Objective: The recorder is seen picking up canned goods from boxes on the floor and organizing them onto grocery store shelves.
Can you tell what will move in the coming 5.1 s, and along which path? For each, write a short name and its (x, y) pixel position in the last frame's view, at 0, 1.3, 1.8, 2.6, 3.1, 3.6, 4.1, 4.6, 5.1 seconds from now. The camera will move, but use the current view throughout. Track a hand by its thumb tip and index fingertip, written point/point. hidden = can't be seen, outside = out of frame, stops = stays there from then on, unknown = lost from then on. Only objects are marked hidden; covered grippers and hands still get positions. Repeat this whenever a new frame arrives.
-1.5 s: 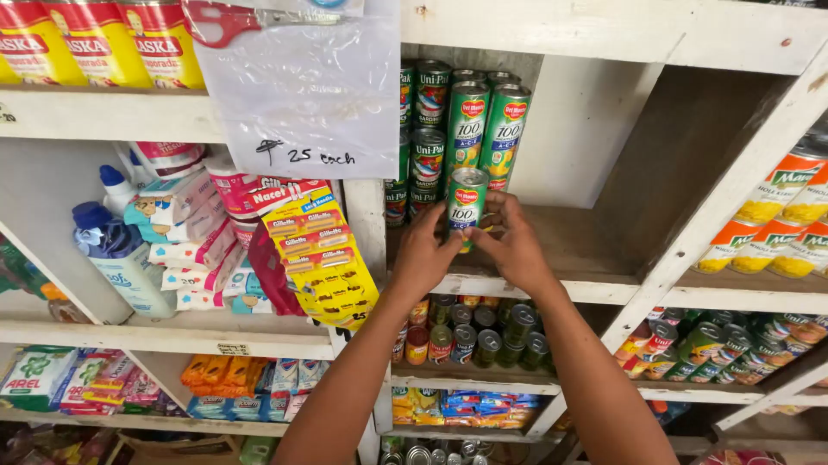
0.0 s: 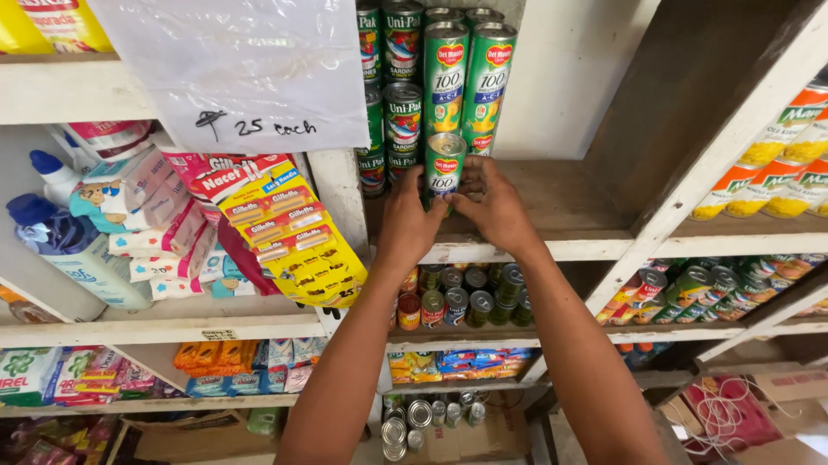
green Del Monte juice can: (444, 168) hidden hidden hidden hidden hidden (455, 196) stops
green Del Monte juice can: (476, 412) (476, 412) (477, 436) outside (482, 461) (493, 412) (502, 352) (480, 267) (461, 130)
left hand: (443, 197)/(424, 168) outside/(466, 458) (473, 444)/(463, 426) outside outside/(482, 452) (501, 415)/(498, 395) (510, 364)/(503, 337) (495, 305)/(481, 268) (474, 171)/(449, 131)
right hand: (449, 200)/(460, 164) outside/(485, 464) (484, 442)/(487, 434) outside outside/(495, 459) (508, 413)/(511, 401) (519, 360)/(519, 338) (506, 294)/(502, 267) (480, 189)/(482, 142)

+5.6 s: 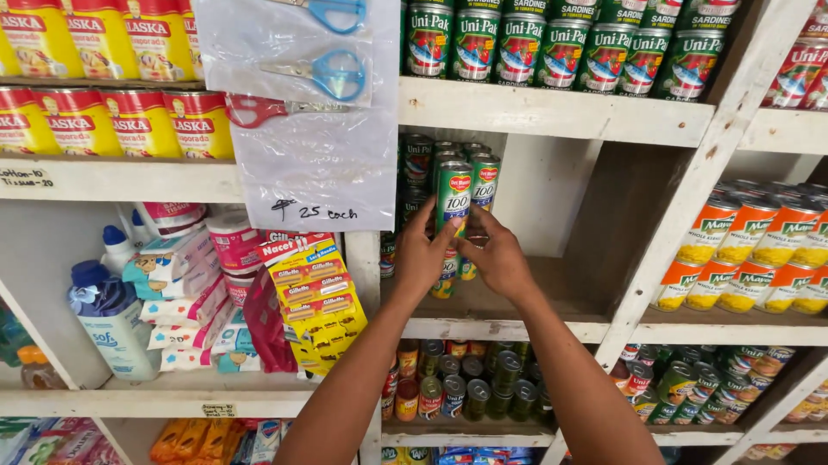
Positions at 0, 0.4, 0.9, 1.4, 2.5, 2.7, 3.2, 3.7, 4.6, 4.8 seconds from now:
green Del Monte juice can: (453, 204) (454, 203) (457, 205) (459, 206) (457, 227) stops
left hand: (459, 221)/(441, 194) (446, 235)/(431, 211) (450, 250)/(436, 229) (450, 251)/(436, 230) outside outside outside outside outside outside
right hand: (455, 243)/(465, 205) (454, 240)/(468, 205) (454, 242)/(464, 217) (455, 243)/(466, 219) outside outside outside outside outside outside

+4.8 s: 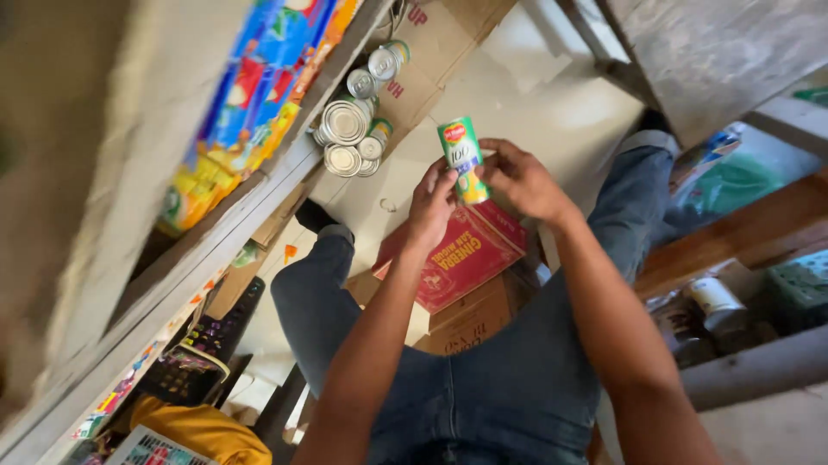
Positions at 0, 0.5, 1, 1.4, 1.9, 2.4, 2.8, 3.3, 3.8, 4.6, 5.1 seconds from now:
green Del Monte juice can: (463, 160) (436, 213) outside hidden hidden hidden hidden hidden hidden hidden hidden
left hand: (451, 173)/(453, 155) (445, 284)/(408, 233) unknown
right hand: (479, 173)/(478, 154) (459, 293)/(436, 226) unknown

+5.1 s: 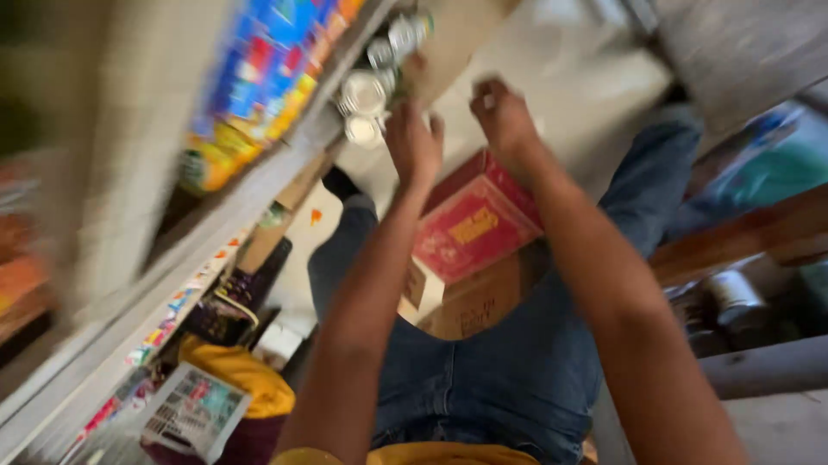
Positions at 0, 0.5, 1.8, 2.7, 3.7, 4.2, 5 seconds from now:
green Del Monte juice can: (408, 32) hidden (452, 175) outside hidden hidden hidden
left hand: (435, 118)/(412, 97) (434, 50)/(427, 60) (455, 200)/(447, 149) outside unknown
right hand: (475, 98)/(480, 85) (448, 69)/(452, 65) (466, 192)/(462, 138) outside unknown

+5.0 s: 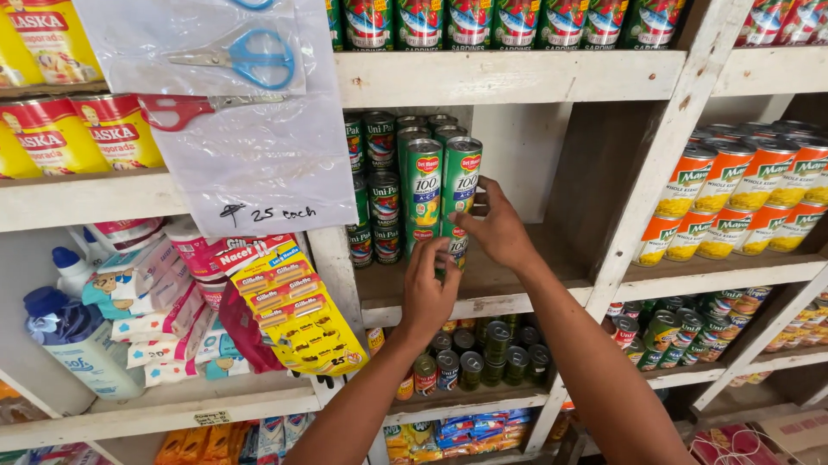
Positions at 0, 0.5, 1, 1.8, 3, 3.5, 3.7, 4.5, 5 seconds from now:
green Del Monte juice can: hidden hidden hidden hidden outside outside outside outside (488, 389)
left hand: (452, 261)/(448, 239) (451, 262)/(446, 242) (452, 276)/(450, 263) outside outside outside outside outside (482, 413)/(477, 379)
right hand: (454, 216)/(470, 180) (449, 221)/(468, 190) (458, 229)/(482, 194) outside outside outside outside outside/(511, 454) (502, 409)/(507, 361)

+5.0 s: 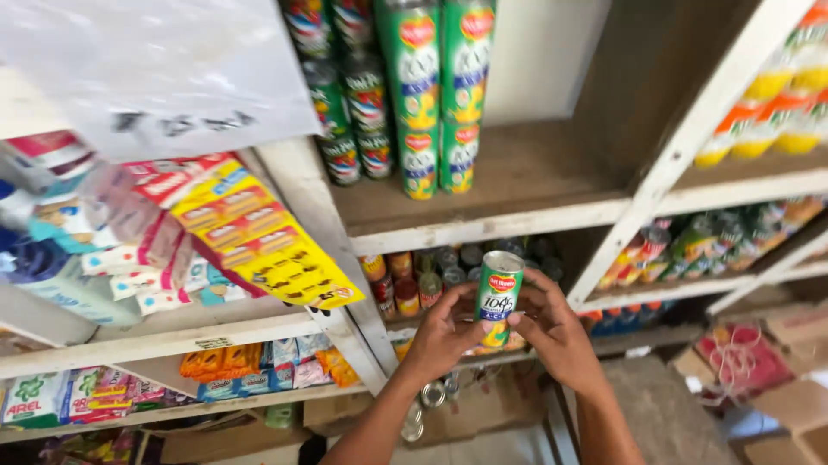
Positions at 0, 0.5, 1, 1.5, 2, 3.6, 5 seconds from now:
green Del Monte juice can: (497, 298) (510, 196) (510, 134) (475, 111) (466, 101) hidden hidden
left hand: (489, 325)/(485, 290) (502, 231)/(486, 186) (533, 208)/(515, 169) (548, 181)/(526, 164) (556, 179)/(530, 161) (466, 430)/(467, 419) unknown
right hand: (512, 321)/(520, 271) (515, 231)/(531, 159) (515, 159)/(528, 102) (479, 131)/(491, 87) (472, 122)/(484, 74) (502, 428)/(499, 419) (470, 427)/(482, 408)

